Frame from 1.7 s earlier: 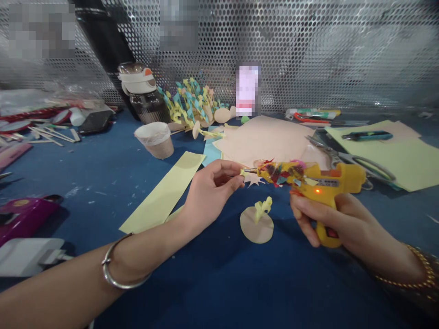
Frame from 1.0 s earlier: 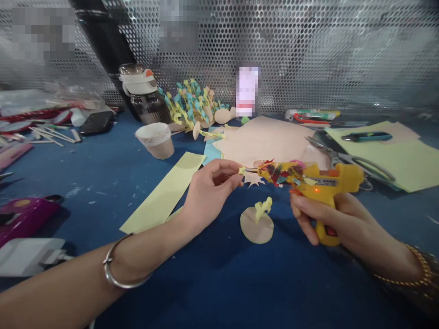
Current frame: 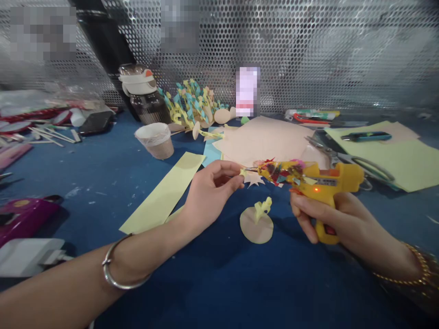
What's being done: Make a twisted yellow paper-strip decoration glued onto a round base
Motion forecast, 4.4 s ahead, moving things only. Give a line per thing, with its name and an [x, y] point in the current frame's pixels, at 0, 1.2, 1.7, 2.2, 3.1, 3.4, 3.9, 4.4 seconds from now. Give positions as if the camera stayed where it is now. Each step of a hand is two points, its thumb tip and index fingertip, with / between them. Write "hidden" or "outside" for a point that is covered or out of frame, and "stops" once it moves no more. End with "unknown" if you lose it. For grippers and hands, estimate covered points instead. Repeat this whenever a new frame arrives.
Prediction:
yellow hot glue gun: [320, 184] [319, 184] [393, 145] [413, 165] outside stops
small yellow paper star: [242, 172] [241, 170] [243, 169] [248, 170] [263, 179] [302, 168] [295, 178] [293, 182]
round paper base with twisted yellow strip: [257, 221] [257, 221] [257, 221] [257, 221] [257, 221] [257, 221] [256, 221] [251, 212]
left hand: [244, 178]/[240, 172] [242, 175]/[239, 171] [243, 175]/[240, 169] [247, 176]/[242, 169] [257, 186]/[260, 173] [260, 198]/[266, 190] [264, 195]/[267, 199] [253, 186]/[263, 182]
right hand: [291, 196]/[302, 223] [291, 197]/[300, 223] [357, 166]/[366, 177] unknown

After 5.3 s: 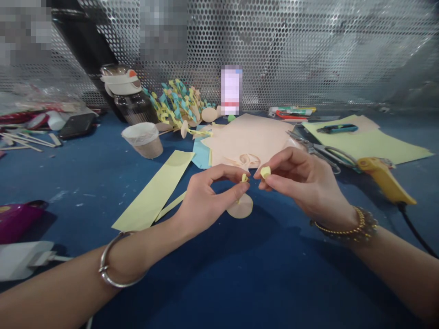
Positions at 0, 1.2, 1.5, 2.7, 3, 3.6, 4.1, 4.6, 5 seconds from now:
small yellow paper star: [265, 172] [267, 172] [267, 172] [259, 183] stops
left hand: [248, 186]/[248, 178] [245, 187]/[254, 189] [249, 191]/[258, 187] [253, 189]/[248, 180] [253, 190]/[249, 181] [251, 188]/[251, 183] stops
right hand: [264, 179]/[269, 171] [266, 180]/[271, 172] [266, 181]/[271, 172] [260, 193]/[263, 180] [256, 192]/[259, 181] [260, 192]/[261, 179] [259, 192]/[260, 180] stops

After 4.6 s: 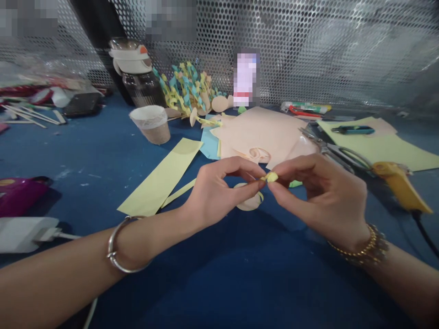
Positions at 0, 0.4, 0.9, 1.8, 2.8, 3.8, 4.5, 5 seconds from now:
small yellow paper star: [272, 176] [271, 177] [271, 175] [276, 185] stops
round paper base with twisted yellow strip: [249, 199] [249, 199] [250, 199] [249, 194] stops
left hand: [266, 184]/[265, 178] [265, 185]/[264, 178] [264, 184]/[261, 176] [267, 191]/[264, 178] stops
right hand: [272, 188]/[277, 177] [270, 188]/[276, 177] [271, 189]/[276, 167] [272, 191]/[272, 185] [273, 192]/[275, 183] stops

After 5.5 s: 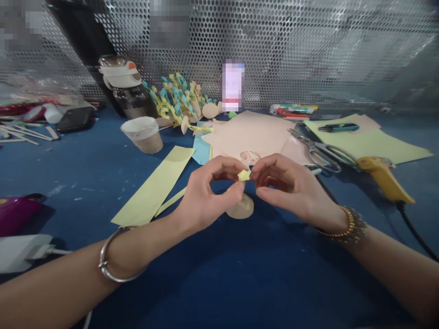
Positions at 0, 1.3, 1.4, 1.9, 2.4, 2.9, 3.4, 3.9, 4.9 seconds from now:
small yellow paper star: [244, 175] [260, 184] [260, 185] [258, 189] [248, 183] [238, 178] [238, 177] [241, 174] [243, 171]
left hand: [244, 185]/[247, 172] [257, 197]/[252, 184] [255, 195]/[247, 183] [256, 197]/[254, 186] [246, 190]/[245, 183] [238, 182]/[237, 176] [238, 181]/[239, 167] [223, 154]/[222, 173] [239, 171]/[244, 164]
right hand: [257, 191]/[255, 177] [251, 201]/[245, 191] [253, 201]/[244, 191] [250, 201]/[243, 193] [251, 198]/[247, 193] [250, 199]/[240, 195] [244, 198]/[237, 200] [245, 195]/[241, 197] [247, 194]/[241, 197]

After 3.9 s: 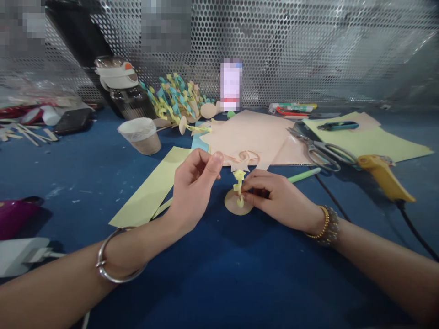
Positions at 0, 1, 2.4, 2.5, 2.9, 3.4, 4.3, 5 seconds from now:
small yellow paper star: [239, 175] [241, 171] [248, 175] [253, 178] [258, 173] [258, 174] [244, 177] [246, 179]
round paper base with twisted yellow strip: [239, 199] [239, 199] [240, 198] [239, 200] [243, 211] [242, 213] [238, 207] [238, 208]
left hand: [220, 155]/[220, 174] [236, 172]/[241, 165] [220, 156]/[225, 179] [222, 160]/[233, 175] [243, 183]/[252, 173] [250, 189]/[250, 174] [242, 183]/[242, 176] [241, 184]/[241, 179]
right hand: [243, 195]/[239, 198] [245, 195]/[239, 198] [246, 195]/[242, 200] [246, 195]/[242, 200] [247, 203]/[243, 204] [247, 200]/[249, 204] [246, 199]/[243, 202] [245, 199]/[243, 203]

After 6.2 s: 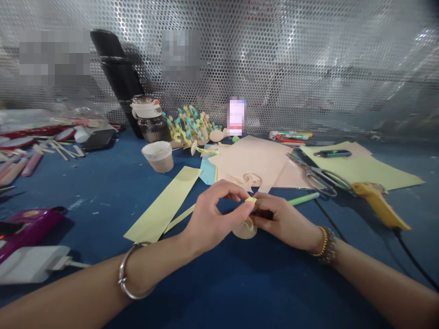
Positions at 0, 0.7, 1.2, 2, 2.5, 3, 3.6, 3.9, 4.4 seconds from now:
round paper base with twisted yellow strip: [244, 227] [245, 227] [245, 227] [245, 228] [246, 216] stops
left hand: [248, 204]/[248, 199] [250, 207]/[250, 199] [249, 205]/[249, 198] [250, 206]/[249, 197] [231, 183]/[239, 182] [235, 194]/[242, 188] [247, 211]/[250, 206] stops
right hand: [252, 218]/[249, 223] [252, 217]/[248, 221] [251, 217]/[249, 222] [251, 218]/[248, 222] [253, 213]/[249, 216] [254, 212]/[247, 215] [255, 212]/[250, 216] [259, 199]/[254, 198] [259, 198]/[254, 195]

